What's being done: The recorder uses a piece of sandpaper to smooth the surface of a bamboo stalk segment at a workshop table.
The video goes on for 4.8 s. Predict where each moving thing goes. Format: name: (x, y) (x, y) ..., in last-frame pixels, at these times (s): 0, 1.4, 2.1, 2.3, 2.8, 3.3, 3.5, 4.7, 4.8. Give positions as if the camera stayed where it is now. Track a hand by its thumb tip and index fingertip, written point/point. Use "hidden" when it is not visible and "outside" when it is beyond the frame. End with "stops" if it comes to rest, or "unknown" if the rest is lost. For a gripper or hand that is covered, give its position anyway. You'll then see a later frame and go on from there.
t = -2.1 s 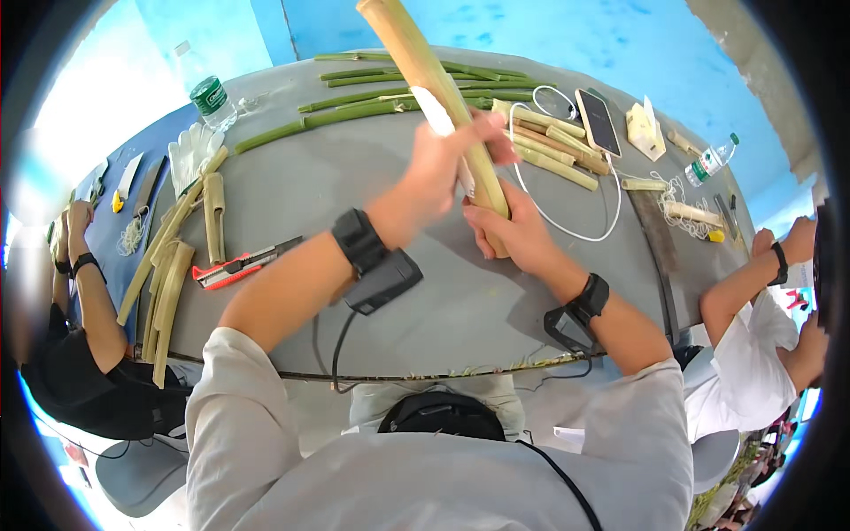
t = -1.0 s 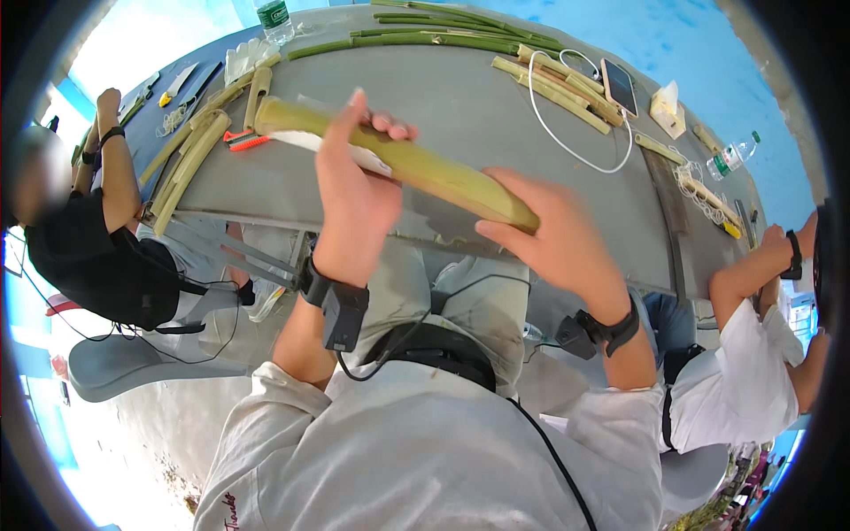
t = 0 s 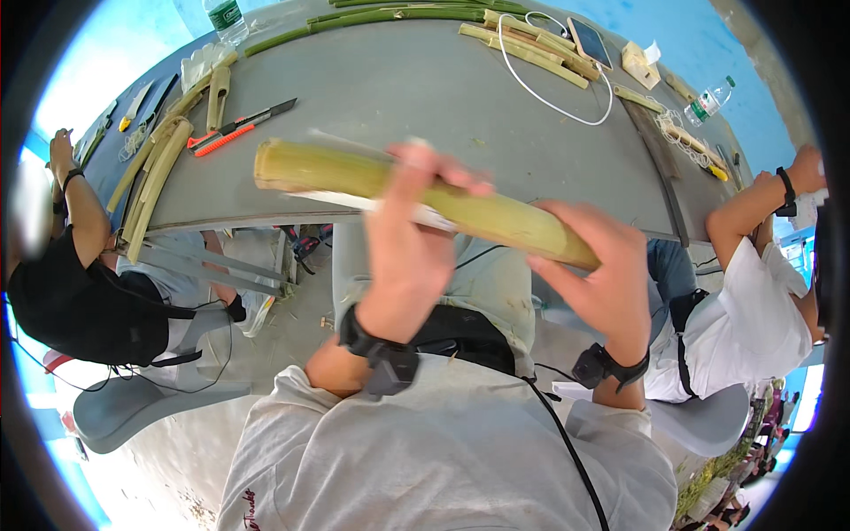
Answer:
thick yellow-green bamboo segment: (436, 196) (428, 214) (410, 218) (404, 213) (396, 204) (388, 199) (391, 204) (393, 217) (385, 205)
white-backed sandpaper sheet: (365, 203) (399, 240) (360, 221) (369, 218) (342, 209) (339, 202) (382, 226) (225, 183) (293, 189)
left hand: (411, 149)/(419, 159) (266, 162)/(341, 151) (328, 140)/(350, 172) (331, 138)/(356, 176) (360, 144)/(388, 175) (325, 138)/(367, 167) (286, 135)/(328, 156) (228, 136)/(256, 151) (300, 140)/(330, 167)
right hand: (538, 260)/(548, 212) (523, 285)/(535, 234) (500, 287)/(515, 244) (495, 285)/(511, 241) (482, 281)/(498, 235) (479, 279)/(503, 244) (495, 293)/(508, 268) (502, 289)/(525, 260) (485, 285)/(504, 252)

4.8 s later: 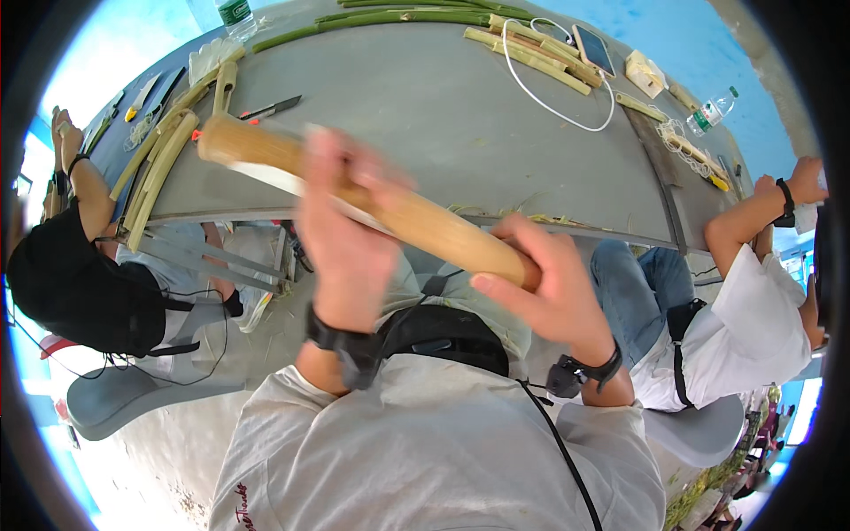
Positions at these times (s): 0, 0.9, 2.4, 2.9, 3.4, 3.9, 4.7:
thick yellow-green bamboo segment: (381, 202) (383, 214) (379, 187) (377, 179) (372, 188) (354, 193) (408, 154)
white-backed sandpaper sheet: (292, 183) (284, 194) (367, 204) (330, 186) (324, 190) (331, 207) (262, 153)
left hand: (301, 136)/(329, 163) (233, 148)/(279, 157) (292, 146)/(353, 156) (313, 134)/(364, 149) (315, 149)/(372, 159) (274, 149)/(320, 154) (344, 126)/(377, 118)
right hand: (478, 285)/(499, 253) (487, 294)/(501, 259) (478, 293)/(484, 248) (469, 258)/(480, 208) (470, 288)/(476, 241) (466, 274)/(469, 216) (496, 261)/(499, 221)

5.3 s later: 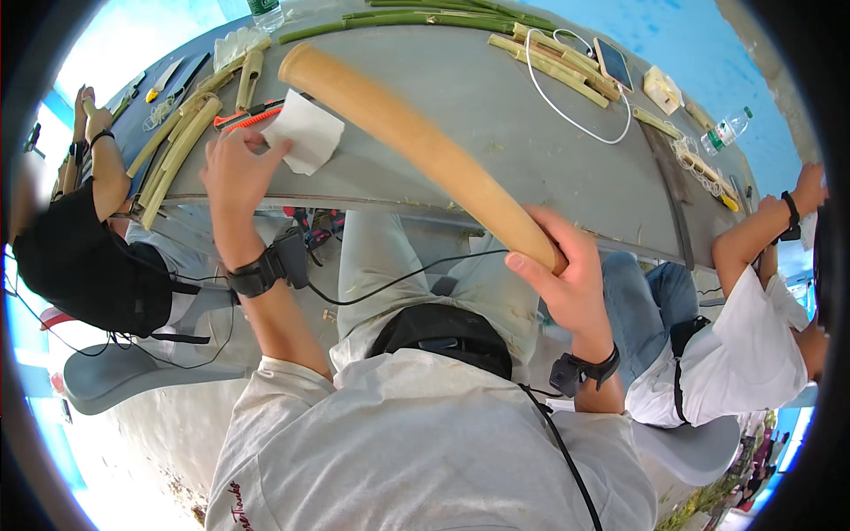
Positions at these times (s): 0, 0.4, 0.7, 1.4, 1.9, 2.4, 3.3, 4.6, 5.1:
thick yellow-green bamboo segment: (428, 147) (420, 148) (425, 145) (414, 183) (409, 186) (391, 144) (384, 157) (411, 178) (421, 199)
white-backed sandpaper sheet: (304, 131) (356, 133) (356, 137) (303, 150) (349, 170) (387, 166) (349, 162) (338, 162) (416, 217)
left hand: (280, 141)/(256, 147) (322, 107)/(325, 111) (313, 113)/(352, 80) (302, 84)/(305, 105) (326, 101)/(324, 116) (418, 130)/(402, 117) (401, 125)/(394, 132) (369, 115)/(377, 140) (411, 137)/(411, 163)
right hand: (511, 258)/(518, 218) (492, 257)/(501, 217) (512, 255)/(483, 238) (504, 263)/(516, 215) (495, 274)/(506, 222) (478, 265)/(492, 224) (485, 272)/(503, 224) (496, 261)/(514, 218) (508, 271)/(525, 229)

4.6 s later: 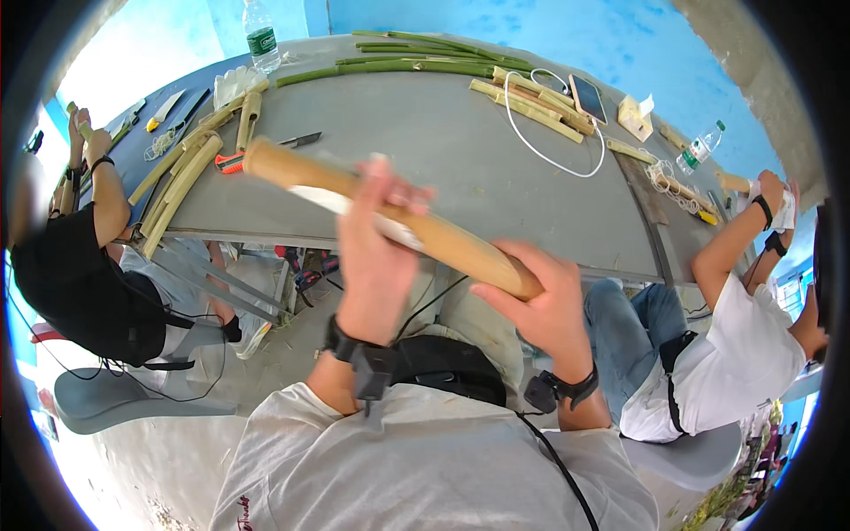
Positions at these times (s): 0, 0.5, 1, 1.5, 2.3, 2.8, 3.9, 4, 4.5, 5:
thick yellow-green bamboo segment: (402, 218) (412, 236) (370, 215) (376, 213) (392, 215) (381, 222) (378, 214) (388, 230) (406, 248) (391, 242)
white-backed sandpaper sheet: (339, 203) (404, 249) (358, 225) (367, 221) (389, 228) (375, 241) (356, 234) (381, 264) (366, 257) (371, 251)
left hand: (365, 160)/(372, 183) (403, 180)/(403, 204) (361, 170)/(358, 193) (371, 170)/(368, 178) (395, 168)/(389, 186) (418, 192)/(422, 215) (393, 197)/(412, 192) (368, 211)/(404, 205) (411, 209)/(415, 240) (397, 203)/(403, 230)
right hand: (481, 291)/(497, 251) (493, 299)/(507, 261) (524, 447)/(518, 439) (535, 486)/(543, 461) (479, 295)/(492, 259) (476, 301)/(497, 267) (476, 305)/(488, 265) (472, 311)/(485, 269) (491, 334)/(500, 290) (481, 318)/(500, 284)

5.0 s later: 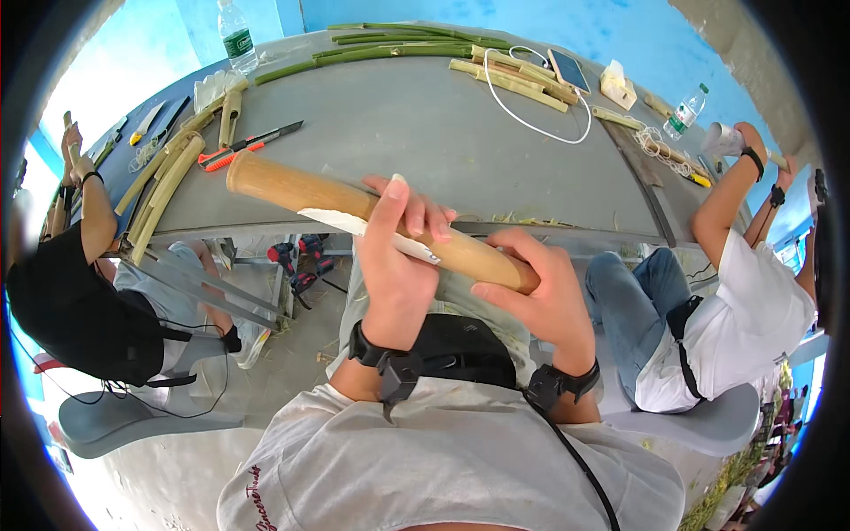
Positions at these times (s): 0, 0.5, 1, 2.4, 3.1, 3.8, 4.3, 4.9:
thick yellow-green bamboo segment: (379, 216) (387, 226) (393, 238) (389, 243) (376, 237) (384, 230) (381, 239) (390, 243)
white-backed sandpaper sheet: (359, 226) (325, 222) (322, 234) (297, 236) (302, 239) (318, 228) (294, 240) (275, 236)
left hand: (382, 173)/(390, 200) (346, 172)/(357, 184) (302, 181)/(326, 187) (318, 193)/(335, 209) (286, 178)/(301, 205) (336, 174)/(349, 202) (272, 184)/(292, 200) (249, 182)/(269, 200)
right hand: (482, 291)/(498, 253) (481, 295)/(490, 258) (493, 296)/(496, 256) (483, 294)/(485, 253) (471, 284)/(475, 237) (472, 286)/(478, 239) (477, 291)/(481, 244) (491, 293)/(494, 252)

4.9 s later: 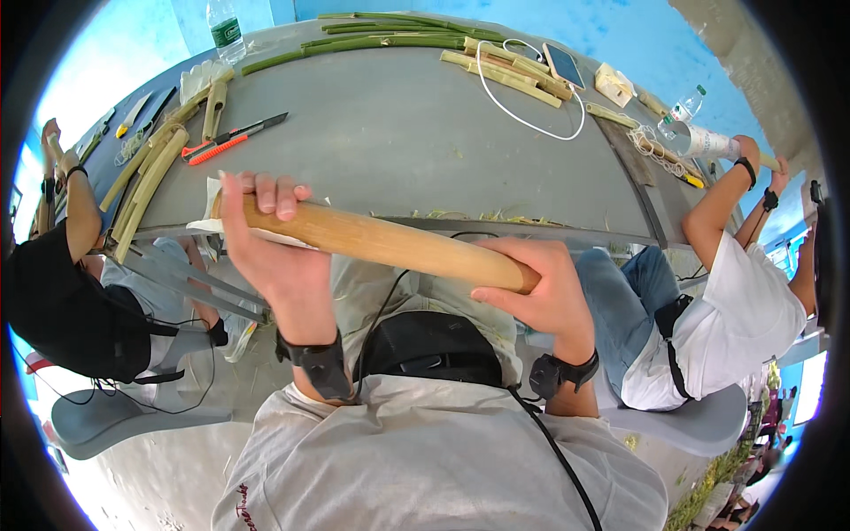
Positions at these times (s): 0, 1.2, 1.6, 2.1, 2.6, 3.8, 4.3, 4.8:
thick yellow-green bamboo segment: (376, 240) (348, 206) (357, 204) (353, 226) (374, 236) (370, 225) (384, 235) (390, 228)
white-backed sandpaper sheet: (259, 234) (340, 226) (360, 225) (295, 225) (252, 232) (307, 227) (270, 230) (273, 230)
left hand: (232, 178)/(252, 196) (358, 170)/(371, 196) (365, 171)/(377, 201) (312, 170)/(330, 193) (228, 177)/(252, 191) (293, 166)/(312, 184) (247, 176)/(272, 193) (253, 174)/(279, 188)
right hand: (479, 292)/(482, 250) (459, 282)/(482, 244) (451, 276)/(470, 242) (457, 283)/(469, 244) (469, 286)/(475, 242) (468, 284)/(471, 241) (488, 288)/(495, 247) (507, 277)/(511, 238)

